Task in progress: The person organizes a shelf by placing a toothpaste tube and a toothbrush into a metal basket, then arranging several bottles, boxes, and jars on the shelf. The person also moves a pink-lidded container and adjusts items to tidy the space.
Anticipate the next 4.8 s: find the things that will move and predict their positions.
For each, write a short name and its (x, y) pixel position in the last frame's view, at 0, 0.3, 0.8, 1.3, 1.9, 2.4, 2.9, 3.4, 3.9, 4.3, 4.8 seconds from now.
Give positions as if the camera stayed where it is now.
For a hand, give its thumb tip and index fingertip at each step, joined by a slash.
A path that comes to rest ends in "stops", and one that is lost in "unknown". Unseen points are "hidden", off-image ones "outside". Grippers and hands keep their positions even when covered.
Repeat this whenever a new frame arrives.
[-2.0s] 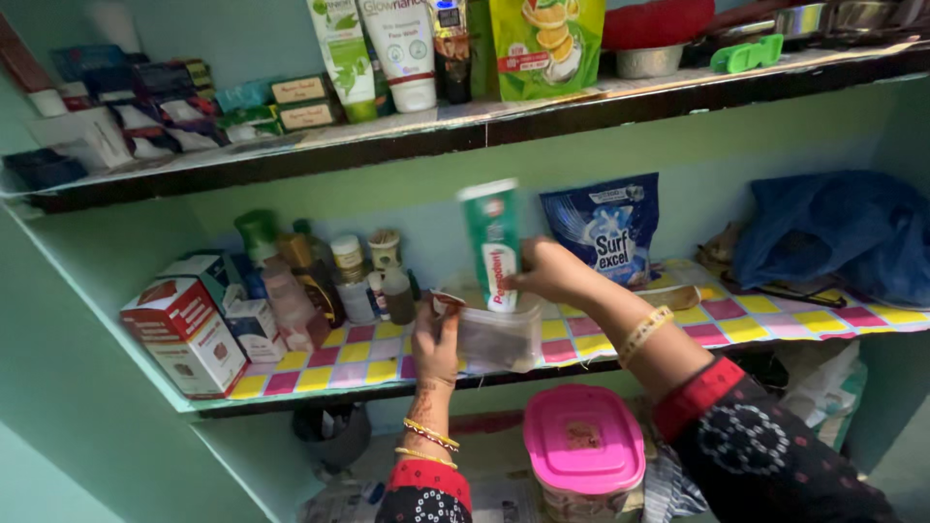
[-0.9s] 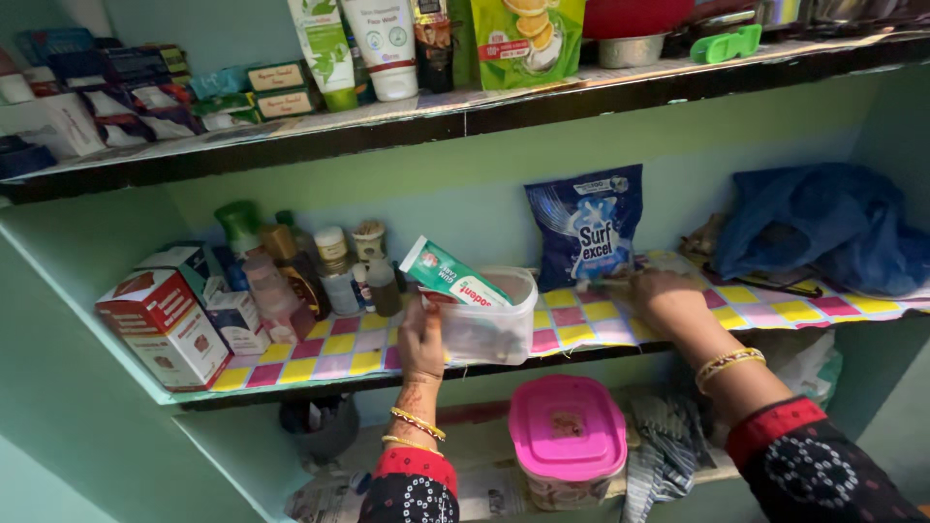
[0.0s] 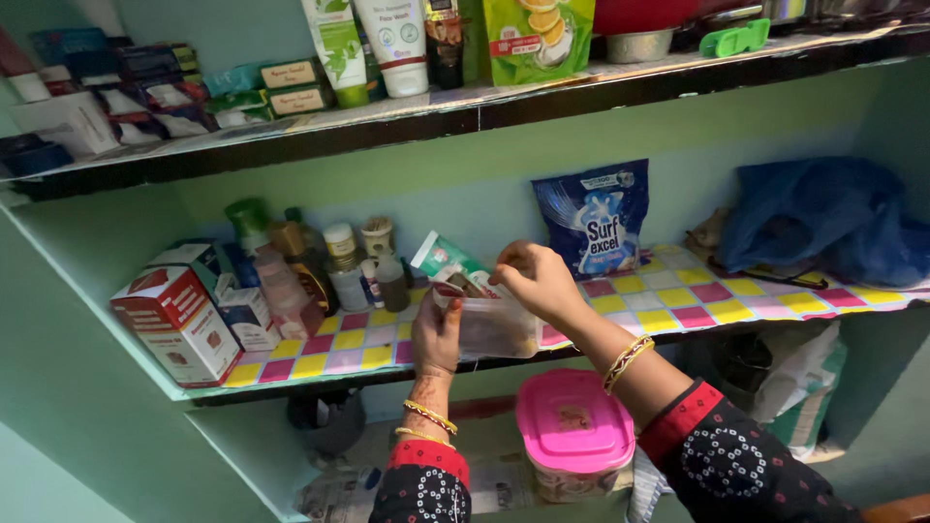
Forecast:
green and white Pepsodent toothpaste tube: (450, 264) (461, 273) (458, 290) (356, 464) (290, 497) (282, 495) stops
clear plastic tub: (494, 323) (490, 321) (498, 311) (386, 438) (300, 482) (301, 478) (305, 487) stops
grey basket with flower-pattern back: (327, 418) (327, 418) (327, 418) (327, 418) (327, 418) (327, 418) (327, 418) (325, 414) (333, 411) (404, 423) (599, 503)
left hand: (458, 298)/(451, 287) (459, 301)/(450, 286) (499, 329)/(457, 296) (405, 478)/(385, 463) (326, 490)/(275, 512) (354, 478)/(334, 483) (378, 473)/(383, 458) (325, 440)/(313, 427) (348, 431)/(347, 428) (406, 444)/(409, 443) outside
right hand: (503, 271)/(501, 267) (532, 276)/(528, 259) (554, 280)/(552, 280) (542, 286)/(540, 286) (533, 288)/(532, 283) (528, 289)/(528, 286) (532, 289)/(533, 285) (528, 290)/(530, 285) (525, 291)/(528, 286) (529, 294)/(530, 290) (547, 285)/(537, 290)

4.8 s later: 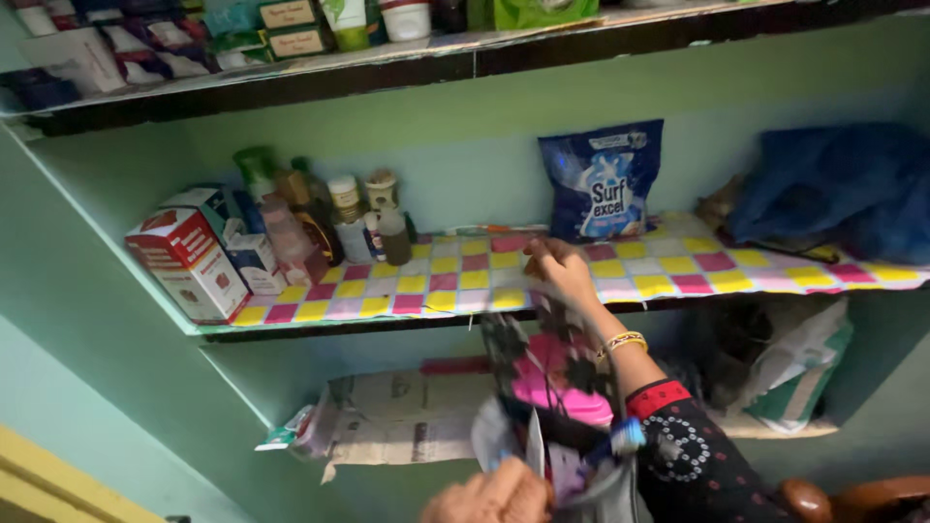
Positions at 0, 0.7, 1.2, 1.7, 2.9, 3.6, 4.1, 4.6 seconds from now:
grey basket with flower-pattern back: (559, 450) (514, 259) stops
blue and white toothbrush: (613, 445) (563, 220) (559, 218) hidden (544, 221) (558, 242) (560, 238) (616, 246)
white and orange tube: (536, 443) (526, 233) (520, 236) (505, 238) (717, 243) stops
left hand: (533, 494)/(528, 483) (551, 272)/(539, 239) (525, 317)/(460, 246) stops
right hand: (538, 243)/(529, 249) (581, 231)/(540, 238) (583, 230)/(550, 239) (524, 234)/(518, 215) (556, 217)/(569, 195) (652, 231)/(646, 228) (556, 242)/(549, 228) (661, 221)/(653, 209)

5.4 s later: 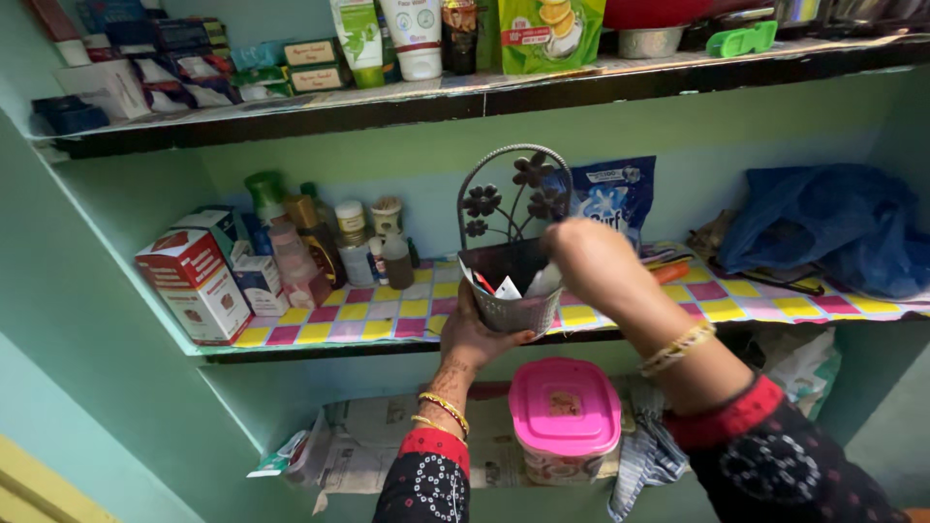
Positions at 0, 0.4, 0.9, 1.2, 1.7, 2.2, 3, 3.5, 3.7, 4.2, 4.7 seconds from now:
grey basket with flower-pattern back: (514, 286) (514, 284) (509, 278) (502, 275) (502, 278) (508, 275) (530, 274) (570, 292) (577, 309) (524, 295) (523, 283)
translucent white tube: (545, 279) (636, 237) (602, 283) stops
small blue-handled scissors: hidden hidden hidden hidden hidden (585, 157) (614, 272) stops
small red tube: (482, 282) (479, 281) (477, 279) (500, 262) (546, 227) (601, 185) (617, 287) stops
small white tube with green cap: (507, 289) (504, 290) (502, 284) hidden hidden hidden (663, 259) hidden hidden hidden hidden
left hand: (529, 340)/(466, 272) (528, 338)/(472, 275) (531, 325)/(465, 274) (534, 320)/(455, 271) (533, 319)/(455, 273) (535, 320)/(459, 278) (535, 293)/(477, 251) (549, 356)/(537, 337) (548, 376)/(548, 325) (524, 311)/(492, 292) (498, 260)/(478, 235)
right hand: (560, 256)/(555, 255) (690, 220)/(677, 211) (623, 235)/(625, 231) (513, 269)/(497, 263) (500, 283)/(497, 283) (578, 201)/(579, 179) (615, 287)/(629, 270) stops

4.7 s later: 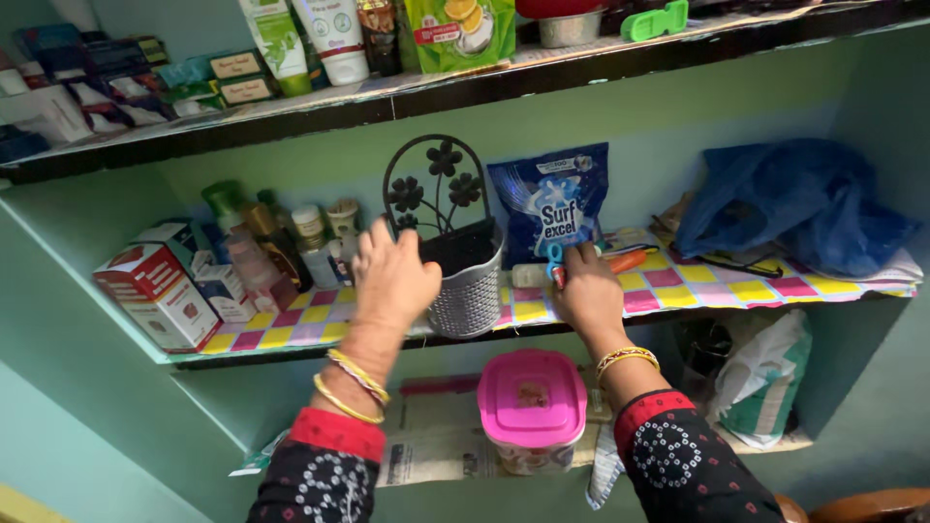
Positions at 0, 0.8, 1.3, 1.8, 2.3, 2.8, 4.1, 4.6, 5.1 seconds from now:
left hand: (432, 259)/(412, 236) (416, 271)/(415, 251) (495, 255)/(463, 245) (520, 304)/(475, 284) (531, 286)/(489, 275) (531, 256)/(484, 259) (281, 334)/(269, 315) (252, 419)/(243, 420) (444, 315)/(373, 253)
right hand: (557, 273)/(567, 260) (556, 275)/(564, 259) (556, 276)/(564, 257) (554, 276)/(565, 260) (550, 279)/(564, 261) (550, 282)/(564, 258) (551, 289)/(559, 268) (543, 286)/(557, 268) (551, 285)/(558, 262)

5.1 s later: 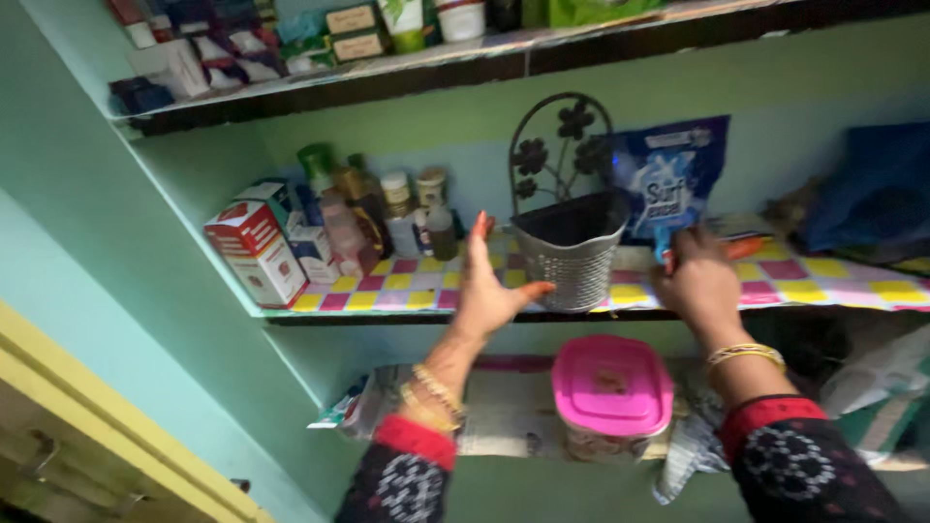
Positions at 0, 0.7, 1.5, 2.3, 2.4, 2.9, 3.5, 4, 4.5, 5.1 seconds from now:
small red tube: (668, 261) (668, 247) (668, 247) (668, 247) (662, 247) (648, 155) (552, 227) (550, 228) (541, 234) (539, 231)
left hand: (549, 287)/(481, 218) (591, 275)/(498, 231) (588, 277)/(511, 242) stops
right hand: (661, 266)/(672, 242) (732, 234)/(736, 214) (611, 221)/(622, 215) (651, 255)/(660, 247) (665, 267)/(650, 245) (653, 154)/(661, 117) (554, 222)/(548, 217) (554, 224)/(545, 217) (570, 256)/(576, 255) (559, 264)/(565, 261)

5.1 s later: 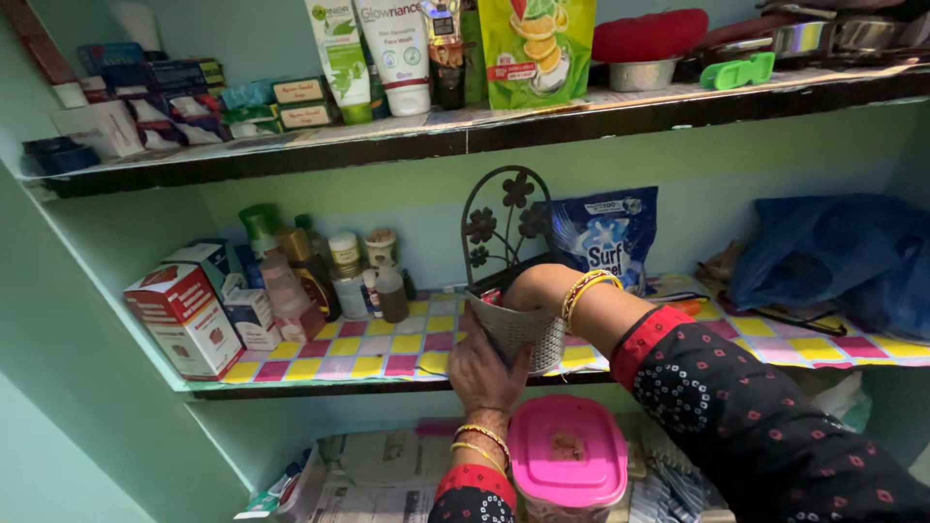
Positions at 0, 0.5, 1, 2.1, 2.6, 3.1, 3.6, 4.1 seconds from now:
translucent white tube: (597, 321) (597, 321) (597, 321) (586, 327) (606, 297) (574, 257) (550, 287) (537, 298)
right hand: (511, 324)/(517, 320) (504, 298)/(508, 292) (606, 211)/(589, 210) (579, 335)/(594, 304) (622, 307)/(613, 279) (574, 228)/(578, 213) (537, 276)/(548, 265) (611, 273)/(610, 271)

